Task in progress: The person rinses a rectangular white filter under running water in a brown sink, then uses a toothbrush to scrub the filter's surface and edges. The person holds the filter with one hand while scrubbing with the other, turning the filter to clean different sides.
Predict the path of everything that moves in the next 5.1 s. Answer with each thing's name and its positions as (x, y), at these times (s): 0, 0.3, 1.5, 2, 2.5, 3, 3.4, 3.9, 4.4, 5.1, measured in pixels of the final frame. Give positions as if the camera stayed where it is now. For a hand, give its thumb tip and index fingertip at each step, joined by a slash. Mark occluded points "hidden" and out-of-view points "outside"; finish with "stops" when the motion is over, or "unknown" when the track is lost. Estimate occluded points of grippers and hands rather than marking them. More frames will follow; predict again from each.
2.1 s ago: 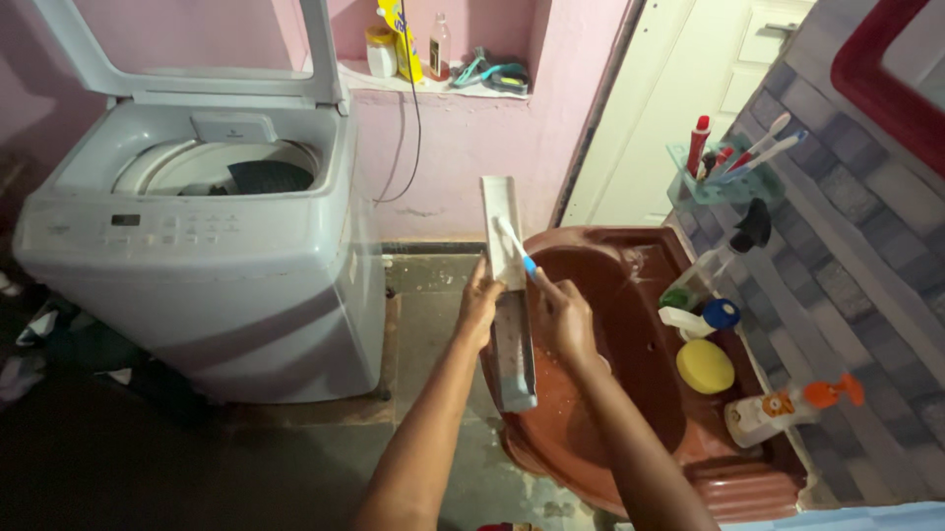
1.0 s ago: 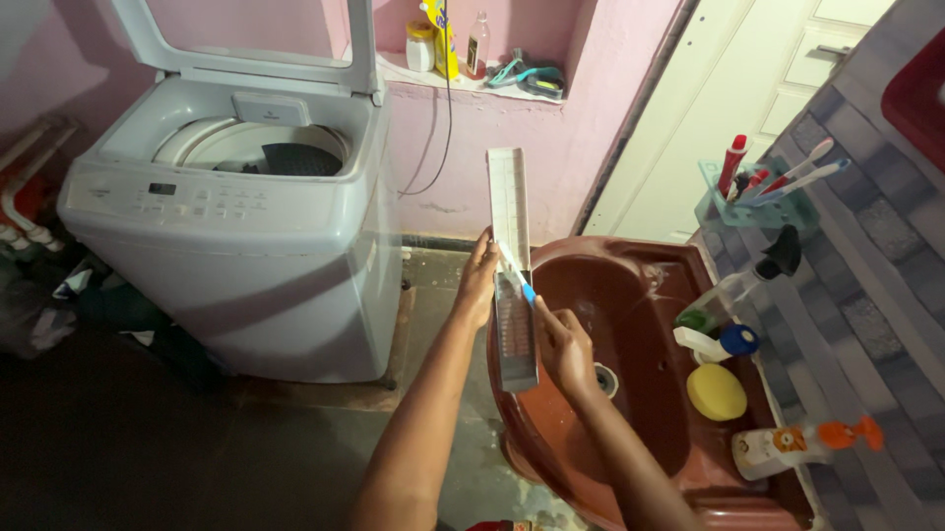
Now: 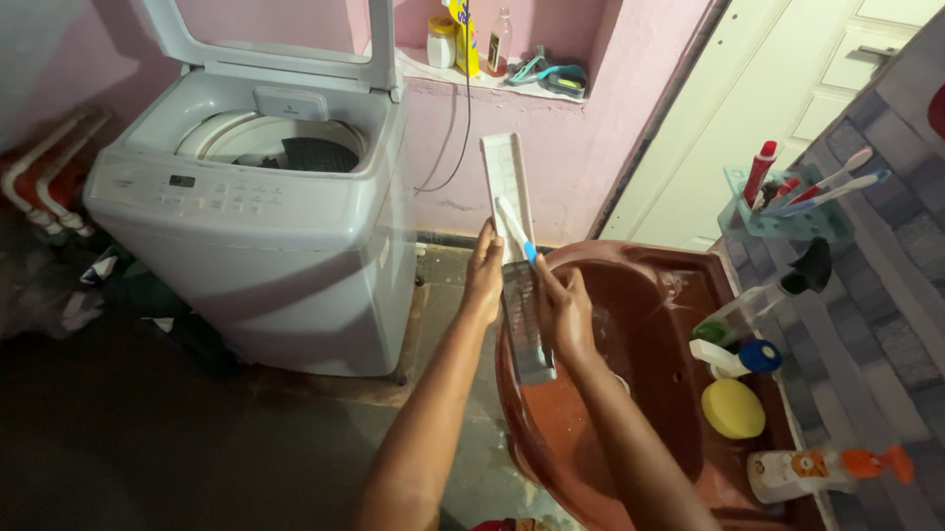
white and grey hinged lint filter: (517, 261) (529, 273) (499, 253) (477, 242) (494, 249) (481, 237) (489, 227) (502, 223) (507, 224) (505, 212)
white and blue toothbrush: (527, 248) (535, 206) (520, 214) (506, 267) (519, 218) (512, 265) (501, 225) (501, 220) (505, 236) (504, 227)
left hand: (500, 236)/(494, 214) (511, 250)/(506, 228) (485, 235)/(478, 214) (462, 223)/(454, 200) (480, 226)/(474, 203) (467, 217)/(460, 196) (479, 208)/(470, 186) (508, 221)/(481, 194) (509, 215)/(484, 184) (505, 214)/(484, 186)
right hand: (543, 287)/(537, 258) (550, 251)/(544, 221) (532, 262)/(528, 227) (523, 309)/(516, 278) (534, 263)/(528, 232) (530, 306)/(525, 276) (516, 273)/(510, 240) (511, 273)/(507, 240) (430, 401)/(405, 319) (517, 238)/(525, 205)

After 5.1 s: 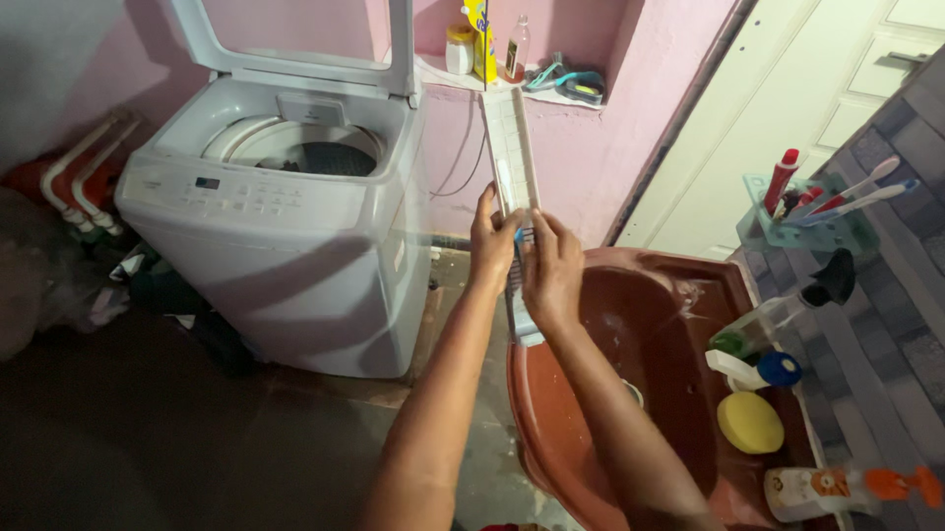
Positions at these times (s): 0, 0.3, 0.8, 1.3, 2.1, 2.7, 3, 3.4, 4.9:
white and grey hinged lint filter: (518, 215) (524, 215) (506, 223) (500, 221) (509, 242) (510, 246) (513, 250) (529, 265) (515, 258)
white and blue toothbrush: (517, 230) (523, 231) (520, 255) (521, 259) (522, 254) (519, 259) (524, 253) (538, 198) (532, 227)
left hand: (518, 217)/(498, 190) (524, 214)/(503, 186) (494, 202)/(481, 179) (487, 204)/(473, 183) (499, 216)/(490, 192) (497, 220)/(492, 196) (500, 226)/(493, 205) (519, 246)/(518, 220) (501, 242)/(494, 221)
right hand: (528, 241)/(537, 208) (523, 250)/(532, 219) (531, 297)/(525, 259) (536, 300)/(526, 264) (535, 297)/(527, 257) (532, 302)/(524, 265) (536, 299)/(527, 259) (545, 245)/(538, 205) (541, 270)/(537, 234)

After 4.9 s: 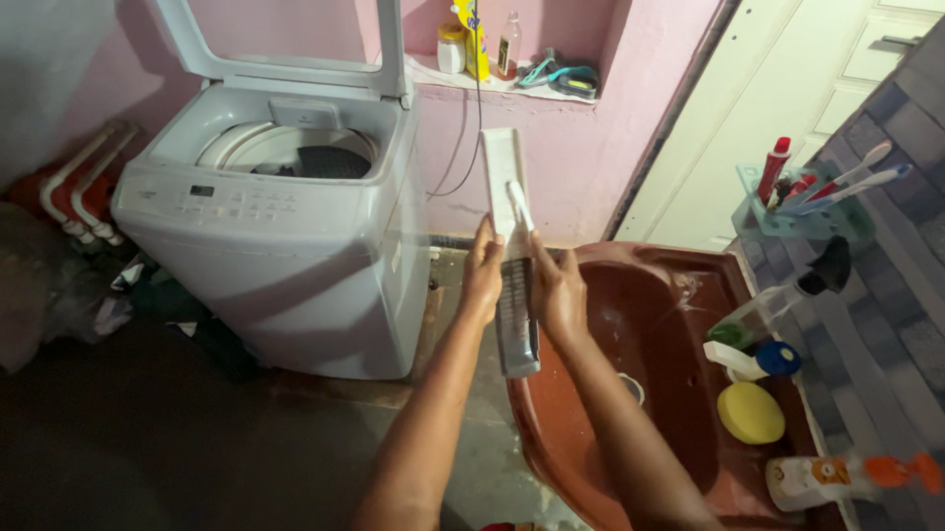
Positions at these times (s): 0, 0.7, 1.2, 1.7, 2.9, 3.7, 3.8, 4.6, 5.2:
white and grey hinged lint filter: (512, 257) (497, 247) (503, 250) (511, 256) (503, 253) (497, 251) (497, 253) (492, 260) (502, 266)
white and blue toothbrush: (529, 226) (519, 262) (526, 260) (545, 205) (530, 252) (534, 266) (532, 272) (541, 262) (585, 253)
left hand: (498, 242)/(491, 221) (483, 228)/(472, 204) (490, 229)/(481, 206) (504, 242)/(492, 213) (492, 229)/(474, 204) (511, 252)/(500, 213) (510, 257)/(499, 216) (505, 265)/(504, 224) (515, 273)/(516, 234)
right hand: (539, 269)/(534, 233) (528, 302)/(527, 271) (537, 296)/(532, 263) (559, 253)/(548, 216) (551, 286)/(536, 256) (556, 310)/(543, 273) (555, 313)/(541, 277) (565, 307)/(549, 276) (606, 293)/(596, 267)

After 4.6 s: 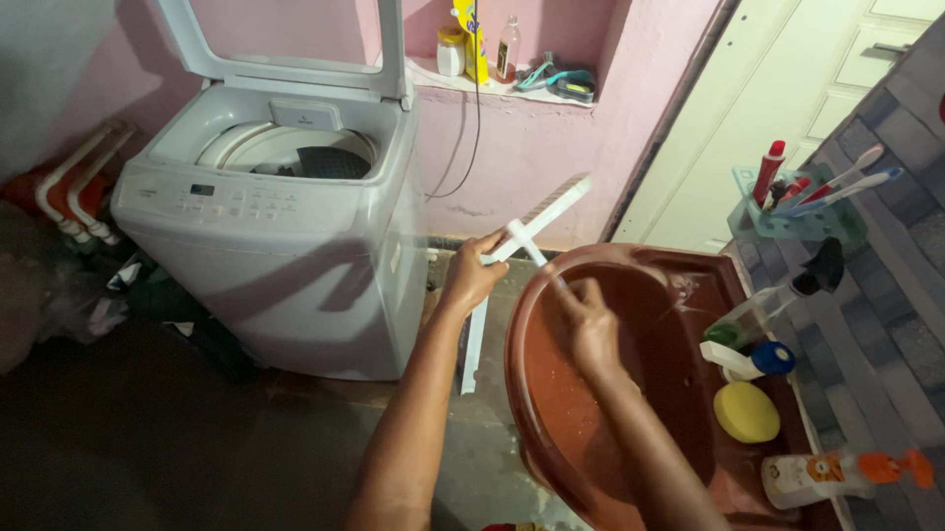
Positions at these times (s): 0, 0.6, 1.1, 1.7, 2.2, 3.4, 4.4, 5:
white and grey hinged lint filter: (493, 260) (503, 265) (518, 269) (501, 269) (487, 276) (487, 277) (499, 279) (487, 279)
white and blue toothbrush: (542, 261) (586, 253) (558, 292) (533, 299) (608, 242) (572, 255) (560, 259) (529, 284)
left hand: (506, 264)/(504, 224) (516, 272)/(517, 233) (538, 274)/(536, 237) (517, 274)/(516, 236) (502, 280)/(501, 242) (504, 280)/(500, 244) (499, 264)/(505, 253) (482, 253)/(493, 259)
right hand: (565, 306)/(549, 276) (607, 292)/(597, 267) (588, 341)/(565, 298) (556, 341)/(536, 307) (623, 277)/(615, 245) (596, 307)/(580, 268) (576, 304)/(568, 267) (558, 327)/(538, 294)

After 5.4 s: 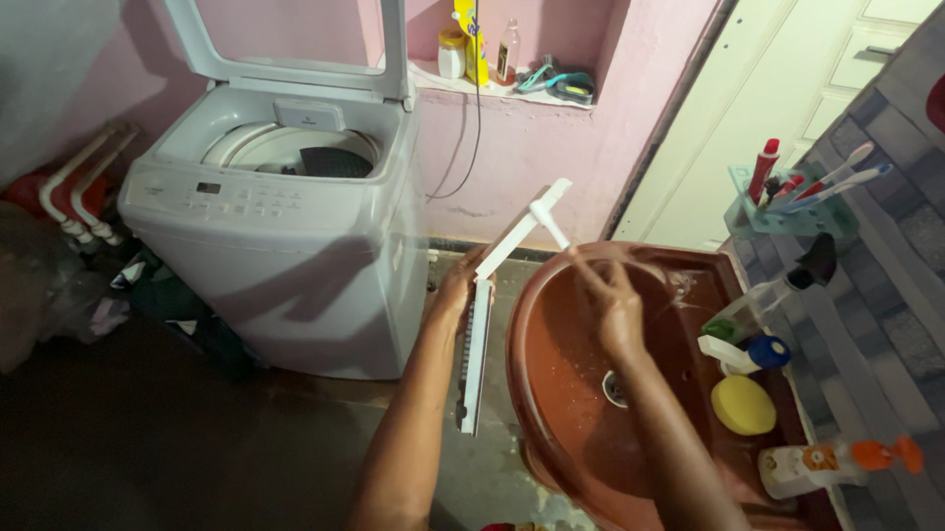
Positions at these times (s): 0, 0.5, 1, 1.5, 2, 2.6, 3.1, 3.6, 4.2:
white and grey hinged lint filter: (484, 277) (478, 278) (477, 277) (479, 276) (480, 277) (481, 277) (483, 279) (482, 279) (505, 296)
white and blue toothbrush: (565, 245) (501, 298) (520, 278) (510, 294) (525, 278) (515, 292) (553, 254) (582, 228) (549, 251)
left hand: (486, 254)/(496, 249) (475, 260)/(491, 251) (480, 255)/(491, 252) (477, 253)/(492, 247) (483, 258)/(492, 258) (482, 258)/(493, 253) (490, 267)/(496, 260) (486, 273)/(496, 256) (489, 264)/(525, 285)
right hand: (586, 284)/(572, 253) (533, 332)/(514, 301) (546, 315)/(537, 291) (542, 323)/(527, 300) (551, 319)/(535, 290) (546, 319)/(534, 293) (588, 294)/(569, 271) (601, 272)/(588, 241) (563, 294)/(556, 261)

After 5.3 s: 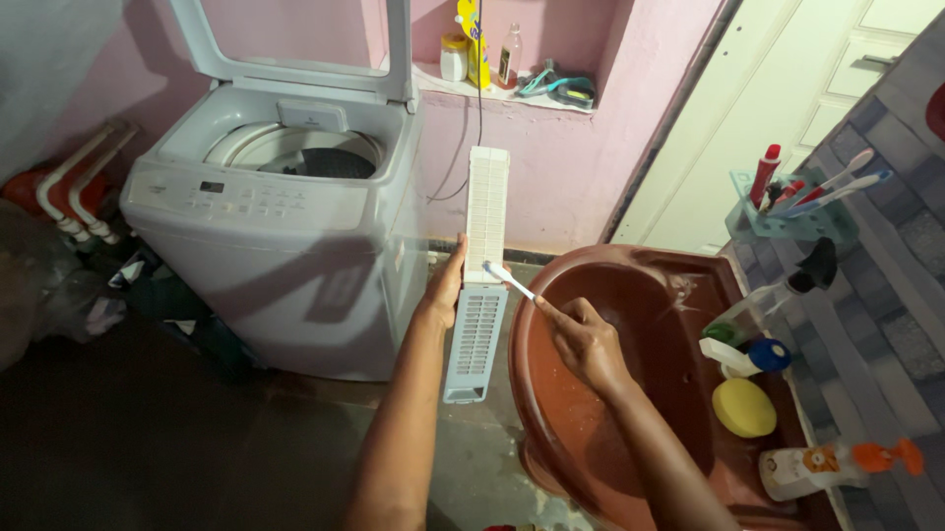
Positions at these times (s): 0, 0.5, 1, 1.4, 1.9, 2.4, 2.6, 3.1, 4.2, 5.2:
white and grey hinged lint filter: (483, 282) (477, 276) (490, 248) (471, 248) (487, 244) (492, 251) (499, 254) (490, 257) (498, 265) (500, 261)
white and blue toothbrush: (529, 294) (524, 292) (502, 253) (487, 286) (502, 250) (501, 258) (510, 233) (505, 267) (534, 220) (515, 246)
left hand: (461, 234)/(503, 255) (453, 233)/(493, 239) (471, 236)/(490, 235) (449, 232)/(460, 225) (463, 229)/(478, 225) (467, 233)/(483, 222) (478, 235)/(491, 224) (469, 235)/(480, 221) (483, 238)/(488, 217) (486, 237)/(485, 209)
right hand: (557, 332)/(539, 298) (553, 324)/(534, 293) (515, 285)/(507, 256) (503, 321)/(493, 287) (513, 281)/(507, 251) (515, 287)/(507, 260) (525, 270)/(518, 240) (519, 299)/(513, 270) (544, 256)/(540, 230) (526, 277)/(521, 249)

